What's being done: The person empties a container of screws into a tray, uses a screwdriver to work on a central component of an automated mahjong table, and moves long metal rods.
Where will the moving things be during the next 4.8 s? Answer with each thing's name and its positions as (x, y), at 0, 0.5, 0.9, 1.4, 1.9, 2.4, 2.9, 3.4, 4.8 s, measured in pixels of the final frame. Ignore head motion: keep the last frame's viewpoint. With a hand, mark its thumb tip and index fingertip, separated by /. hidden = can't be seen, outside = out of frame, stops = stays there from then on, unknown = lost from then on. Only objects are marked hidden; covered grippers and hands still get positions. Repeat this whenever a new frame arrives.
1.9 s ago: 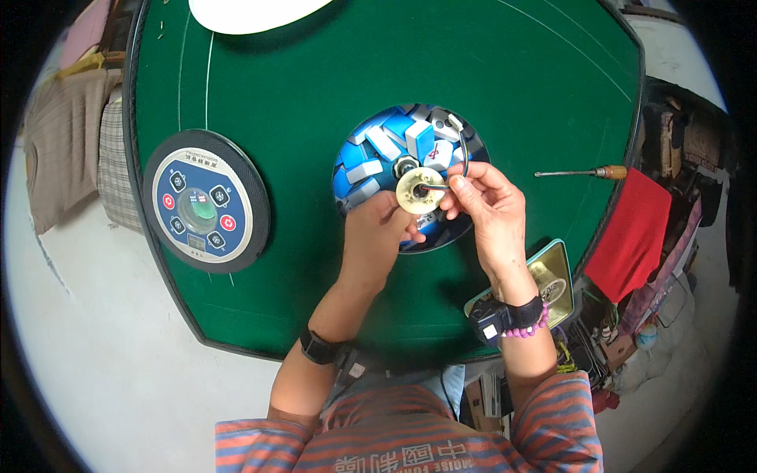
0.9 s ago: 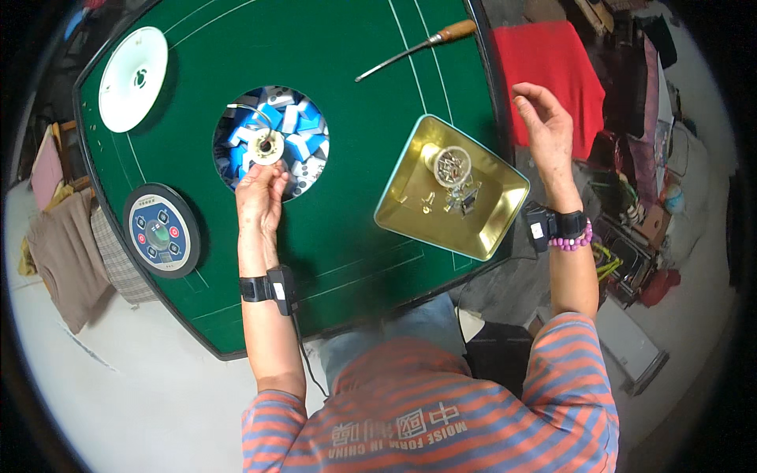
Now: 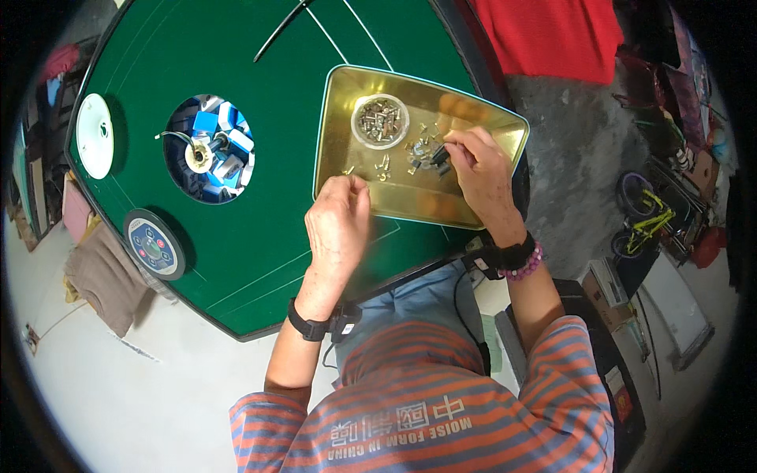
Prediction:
small clear plastic screw container: (380, 122) (380, 122) (380, 122) (380, 122) (380, 122) (380, 122) (380, 122) (381, 122) (412, 148)
left hand: (359, 189)/(355, 184) (360, 186)/(357, 182) (365, 180)/(362, 176) (377, 181)/(375, 174) (363, 188)/(361, 179) (368, 184)/(365, 175) (373, 173)/(360, 147) (381, 167)/(361, 133) (410, 169)/(400, 155)
right hand: (453, 145)/(452, 140) (450, 147)/(452, 140) (450, 145)/(448, 137) (440, 168)/(437, 155) (433, 161)/(433, 150) (420, 157)/(424, 151) (404, 137)/(398, 118) (389, 134)/(384, 112) (417, 169)/(412, 117)

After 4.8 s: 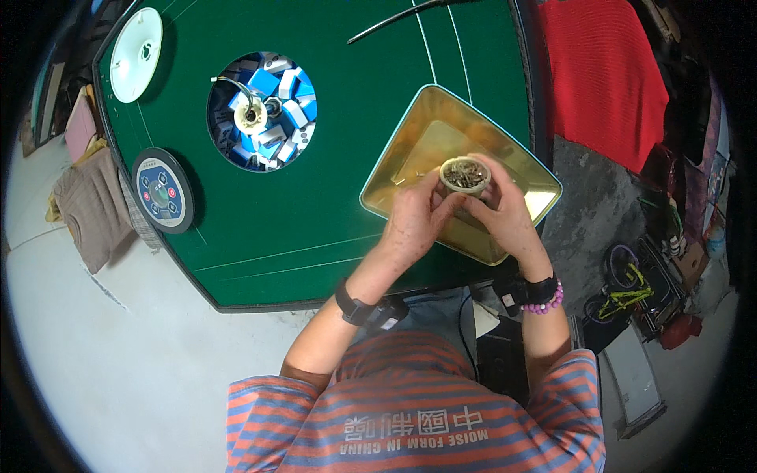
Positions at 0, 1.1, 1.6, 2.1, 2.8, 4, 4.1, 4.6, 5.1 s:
small clear plastic screw container: (465, 180) (491, 200) (499, 209) (514, 222) (535, 210) (521, 214) stops
left hand: (454, 196)/(448, 181) (422, 188)/(420, 166) (435, 190)/(443, 166) (442, 197)/(445, 187) (467, 198)/(478, 182) (436, 183)/(438, 173) (443, 185)/(447, 177) (471, 183)/(473, 177) (470, 192)/(472, 185)
right hand: (463, 199)/(472, 151) (487, 216)/(503, 184) (499, 224)/(510, 194) (507, 229)/(523, 200) (523, 212)/(545, 188) (511, 223)/(531, 198) stops

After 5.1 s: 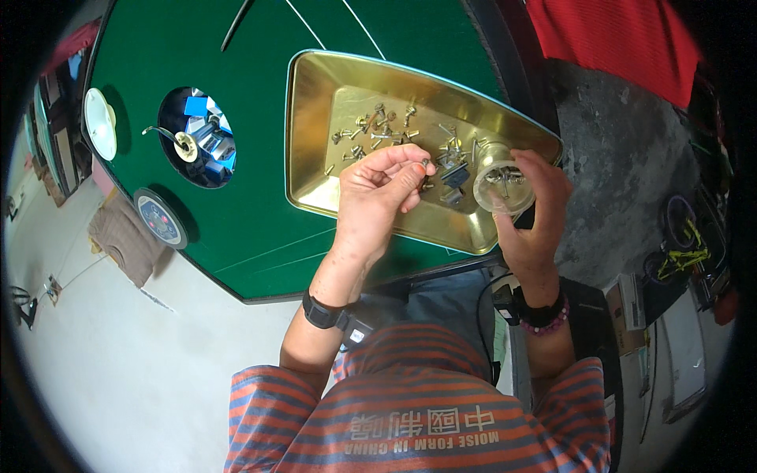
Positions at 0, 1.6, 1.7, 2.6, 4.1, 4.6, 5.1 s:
small metal screw: (426, 163) (374, 183) (372, 188) (324, 239) (353, 347) (356, 347) (376, 323)
left hand: (421, 165)/(424, 154) (361, 183)/(369, 171) (357, 191)/(365, 177) (318, 241)/(309, 238) (351, 344)/(347, 345) (354, 345)/(349, 347) (372, 322)/(369, 330)
right hand: (498, 196)/(514, 161) (423, 225)/(425, 190) (407, 222)/(408, 187) (327, 239)/(326, 231) (357, 347)/(355, 351) (359, 348)/(354, 346) (380, 319)/(375, 313)

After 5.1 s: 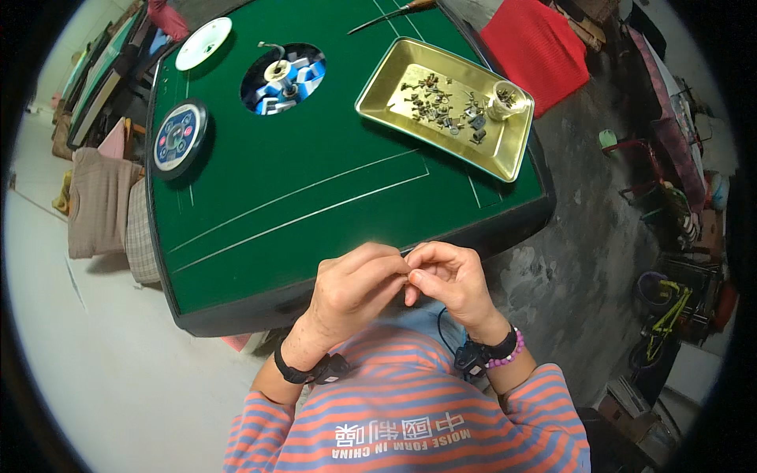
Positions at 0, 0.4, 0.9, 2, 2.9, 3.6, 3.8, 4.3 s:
small metal screw: (408, 273) (443, 213) (443, 181) (423, 170) hidden hidden hidden hidden
left hand: (402, 273)/(404, 266) (436, 209)/(442, 196) (430, 184)/(435, 171) (417, 168)/(417, 160) (355, 141)/(357, 141) (343, 146)/(353, 145) (327, 132)/(347, 132) (301, 127)/(315, 124)
right hand: (412, 272)/(406, 265) (445, 216)/(441, 208) (447, 188)/(446, 173) (438, 115)/(434, 109) (407, 100)/(403, 94) (385, 102)/(377, 94) (331, 135)/(315, 122) (387, 21)/(369, 11)

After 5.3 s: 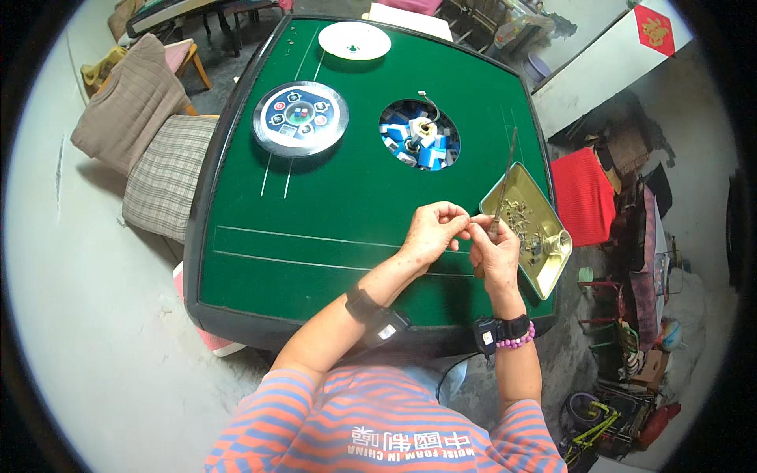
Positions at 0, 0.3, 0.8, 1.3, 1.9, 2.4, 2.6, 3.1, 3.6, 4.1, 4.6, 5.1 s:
long wooden-handled screwdriver: (500, 199) (482, 214) (434, 281) (421, 286) (424, 286) (426, 290) (439, 266) (444, 239) (448, 218) (450, 199) stops
small metal screw: (470, 220) (451, 246) (398, 211) (391, 220) (397, 219) (408, 208) (424, 183) hidden hidden hidden hidden hidden
left hand: (466, 217)/(468, 218) (450, 246)/(449, 246) (391, 215)/(396, 214) (387, 222)/(393, 224) (392, 219)/(401, 222) (403, 208)/(408, 211) (420, 181)/(424, 185) (427, 160)/(433, 166) (432, 157)/(434, 150) (436, 145)/(436, 138) (443, 150)/(446, 136) (441, 154)/(443, 137)
right hand: (471, 223)/(471, 219) (455, 247)/(454, 246) (435, 321)/(432, 300) (424, 333)/(423, 309) (428, 330)/(427, 306) (427, 321)/(427, 304) (436, 293)/(438, 278) (438, 252)/(440, 240) (444, 228)/(445, 218) (444, 204)/(446, 200) stops

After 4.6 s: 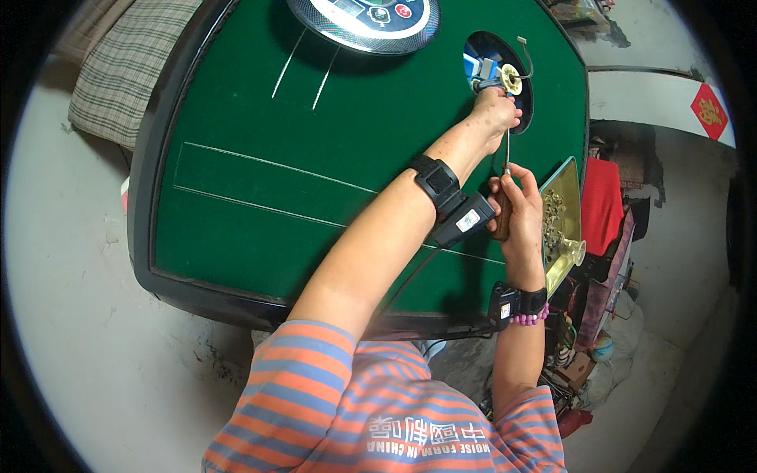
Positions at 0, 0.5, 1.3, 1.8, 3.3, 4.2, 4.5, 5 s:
long wooden-handled screwdriver: (507, 167) (504, 169) (483, 160) (480, 157) (475, 148) (480, 157) stops
left hand: (510, 108)/(517, 93) (508, 111)/(514, 93) (479, 100)/(486, 88) (476, 90)/(482, 85) (466, 82)/(472, 79) (471, 84)/(474, 78) (473, 91)/(473, 78) (472, 88)/(469, 73)
right hand: (506, 174)/(505, 167) (509, 173)/(503, 165) (475, 183)/(479, 183) (471, 180)/(477, 178) (463, 172)/(475, 168) (485, 169)/(471, 159) (479, 169)/(473, 163) (486, 165)/(477, 161)

